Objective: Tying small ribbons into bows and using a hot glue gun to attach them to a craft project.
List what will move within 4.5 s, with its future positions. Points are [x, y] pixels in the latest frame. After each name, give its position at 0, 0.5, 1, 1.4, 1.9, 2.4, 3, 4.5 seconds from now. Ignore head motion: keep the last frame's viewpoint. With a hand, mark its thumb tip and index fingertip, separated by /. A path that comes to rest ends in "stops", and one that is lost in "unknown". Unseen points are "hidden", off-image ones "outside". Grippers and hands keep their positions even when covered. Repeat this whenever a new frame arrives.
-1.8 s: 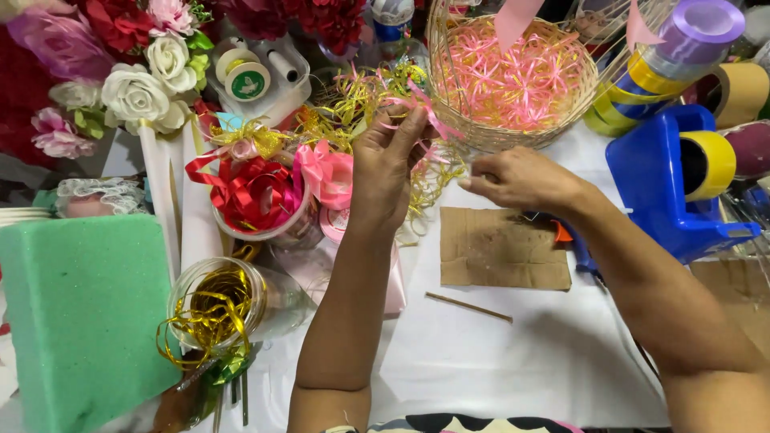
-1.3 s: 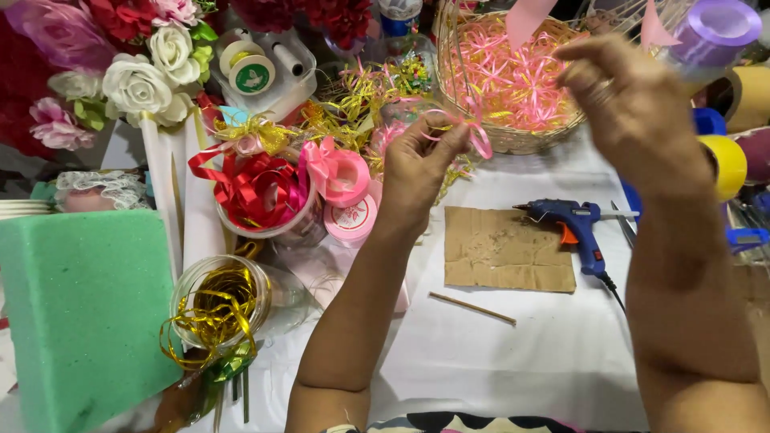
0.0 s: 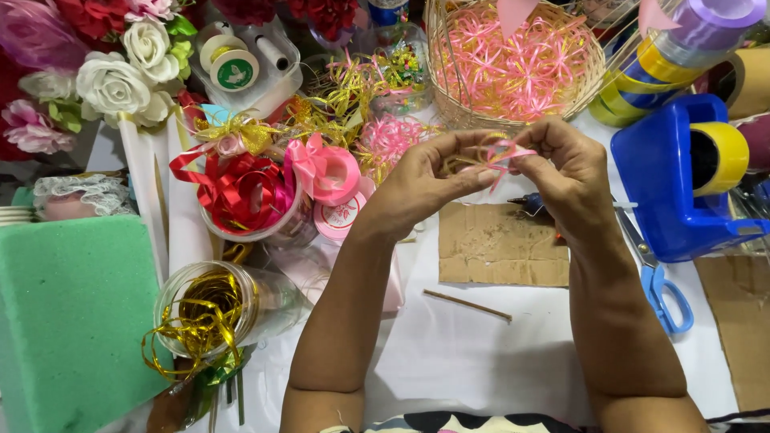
thin pink and gold ribbon bow: [496, 156] [492, 165] [485, 153] [484, 154] [477, 151] [478, 148] [469, 135] [475, 134]
left hand: [498, 178]/[498, 136] [492, 177]/[488, 169] [481, 156]/[482, 151] [483, 145]/[484, 149] [477, 146]/[473, 131] [467, 139]/[465, 129] [457, 128]/[455, 119] [472, 142]/[468, 118]
right hand: [511, 156]/[507, 149] [497, 160]/[502, 164] [507, 150]/[509, 148] [510, 151]/[508, 155] [512, 144]/[508, 143] [518, 141]/[509, 132] [479, 161]/[458, 145] [483, 160]/[483, 155]

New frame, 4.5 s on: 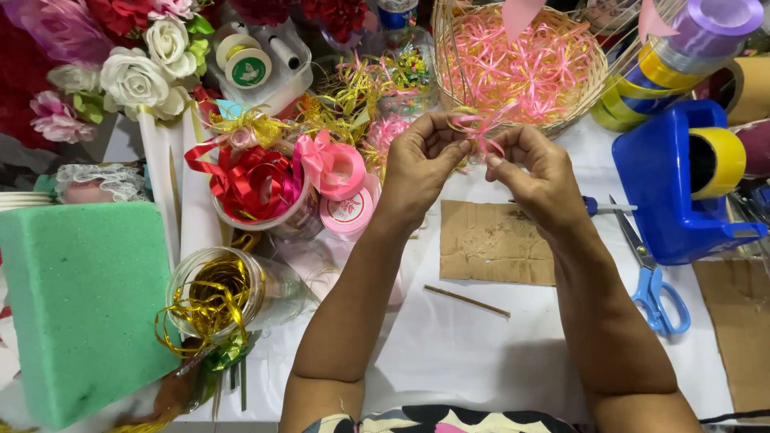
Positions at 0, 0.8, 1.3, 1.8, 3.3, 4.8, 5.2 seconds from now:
bunch of thin gold ribbon bows: [345, 96] [345, 96] [345, 96] [345, 96] [345, 96] [372, 108] [401, 186]
left hand: [474, 139]/[471, 117] [462, 141]/[460, 126] [473, 140]/[470, 123] [465, 152]/[466, 128] [440, 181]/[427, 189] [409, 265]/[402, 266] [398, 257]/[406, 256]
right hand: [485, 158]/[484, 153] [504, 148]/[502, 149] [479, 152]/[478, 174] [494, 163]/[490, 185] [497, 136]/[503, 121] [400, 73]/[373, 65] [380, 140]/[350, 103]

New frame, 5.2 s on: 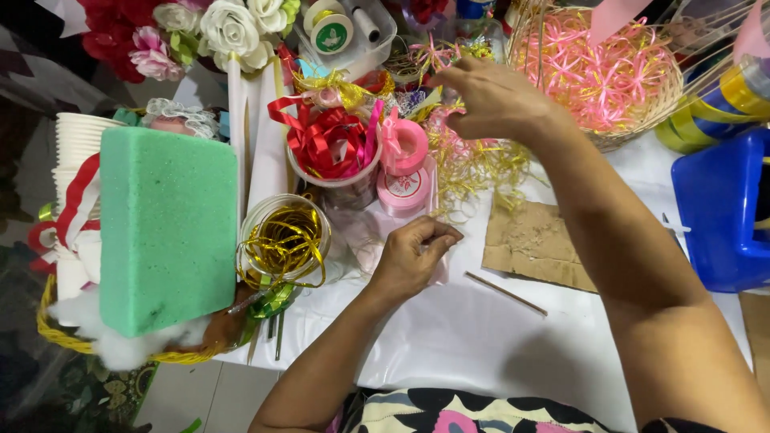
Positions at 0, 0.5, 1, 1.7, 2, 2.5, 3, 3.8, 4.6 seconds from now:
bunch of thin gold ribbon bows: [484, 162] [479, 164] [479, 164] [479, 164] [479, 164] [479, 164] [479, 164] [484, 163] [484, 142]
small cluster of thin pink bows: [431, 54] [431, 54] [434, 46] [468, 120] [461, 129] [461, 129] [461, 129] hidden hidden
left hand: [451, 237]/[458, 237] [420, 211]/[411, 175] [417, 205]/[385, 157] [424, 208]/[389, 157] [428, 210]/[385, 156] [427, 209]/[389, 155] stops
right hand: [453, 121]/[428, 82] [409, 153]/[400, 146] [449, 84]/[408, 42] [494, 112]/[486, 124] [496, 120]/[485, 103] [468, 74]/[453, 74] [496, 122]/[485, 119] [477, 137]/[452, 119] [486, 177]/[484, 171]

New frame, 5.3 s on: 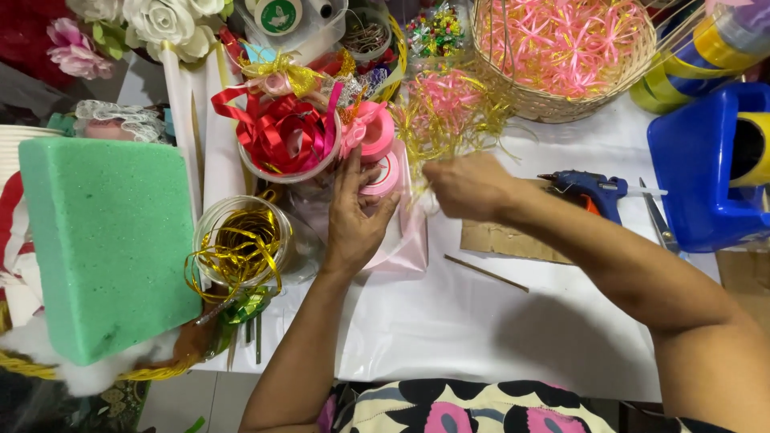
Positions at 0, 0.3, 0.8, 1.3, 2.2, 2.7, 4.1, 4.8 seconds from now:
pink satin bow: [357, 125] [366, 133] [420, 169] [428, 169] [360, 126] [358, 153] [369, 159] [369, 159]
wide pale pink ribbon: [405, 244] [405, 244] [405, 244] [399, 241] [386, 242] [363, 240] [377, 277] [400, 218]
left hand: [398, 193]/[356, 145] [396, 194]/[374, 156] [393, 199]/[378, 167] [392, 256]/[399, 242] [396, 281]/[384, 248] [358, 266]/[356, 250] [253, 209]/[223, 162] [385, 271]/[386, 243]
right hand: [443, 188]/[428, 179] [470, 60]/[468, 54] [423, 196]/[425, 173] [427, 209]/[421, 197] [378, 163]/[361, 145] [367, 196]/[359, 170] [327, 214]/[331, 215] [348, 262]/[325, 223]

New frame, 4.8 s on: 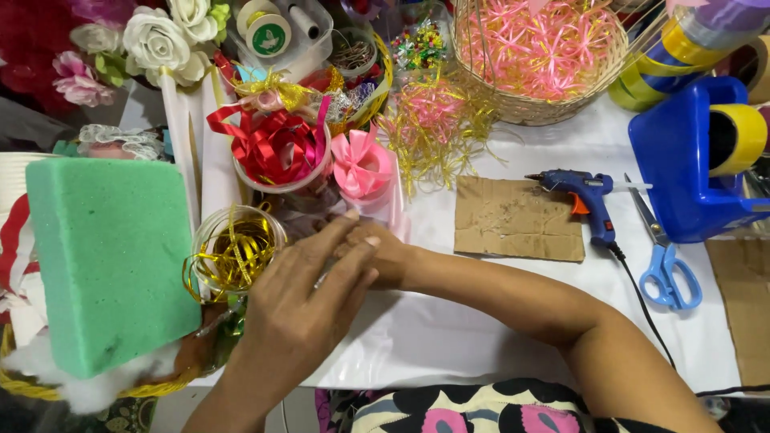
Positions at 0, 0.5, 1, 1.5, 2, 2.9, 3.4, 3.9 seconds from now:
wide pale pink ribbon: [387, 219] [345, 234] [333, 243] [393, 240] stops
small cardboard sheet: [520, 219] [520, 219] [520, 219] [520, 219] [520, 219] [539, 206] [543, 206] [527, 208]
blue hot glue gun: [585, 194] [585, 194] [585, 194] [591, 193] [603, 191] [604, 175] [594, 175] [594, 175]
left hand: [372, 267]/[372, 239] [426, 223]/[430, 182] [367, 202]/[387, 168] [393, 227]/[394, 176] [440, 199]/[456, 165] [503, 235]/[493, 188] [505, 224]/[494, 181] [443, 138]/[431, 117]
right hand: [344, 269]/[320, 233] [521, 184]/[503, 159] [602, 208]/[600, 194] [591, 226]/[607, 213] [613, 227]/[616, 195] [601, 212]/[609, 185] [572, 165]/[583, 141] [491, 110]/[491, 102]

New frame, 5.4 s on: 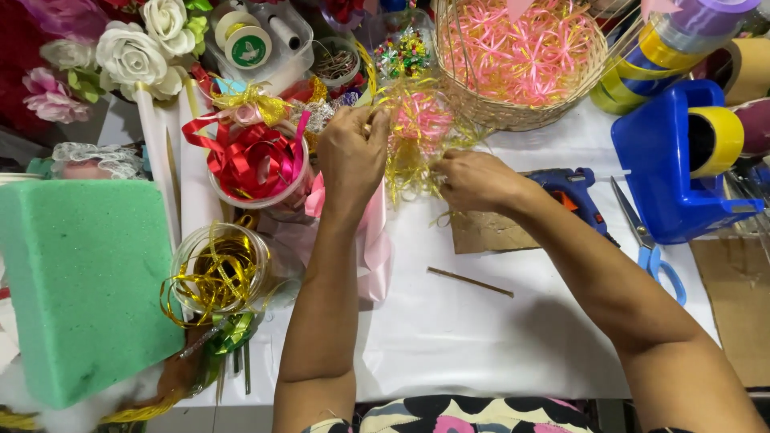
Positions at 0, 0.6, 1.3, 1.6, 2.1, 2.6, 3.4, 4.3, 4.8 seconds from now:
bunch of thin gold ribbon bows: [419, 150] [431, 137] stops
thin gold ribbon bow: [385, 115] [429, 133] [503, 161] [495, 184] [499, 171] [493, 231] [481, 214] [487, 215] [490, 214]
left hand: [377, 113]/[381, 119] [428, 137]/[436, 142] [472, 181]/[477, 144] [496, 192]/[492, 193] [494, 169]/[491, 168] [483, 230]/[481, 200] [472, 214]/[466, 205] [399, 92]/[400, 109] [400, 54]/[387, 68]
right hand: [444, 187]/[439, 178] [461, 136]/[431, 95] [513, 167]/[514, 183] [502, 186]/[506, 202] [505, 177]/[508, 186] [510, 233]/[499, 236] [501, 233]/[493, 224] [507, 220]/[502, 218] [507, 218]/[504, 213]

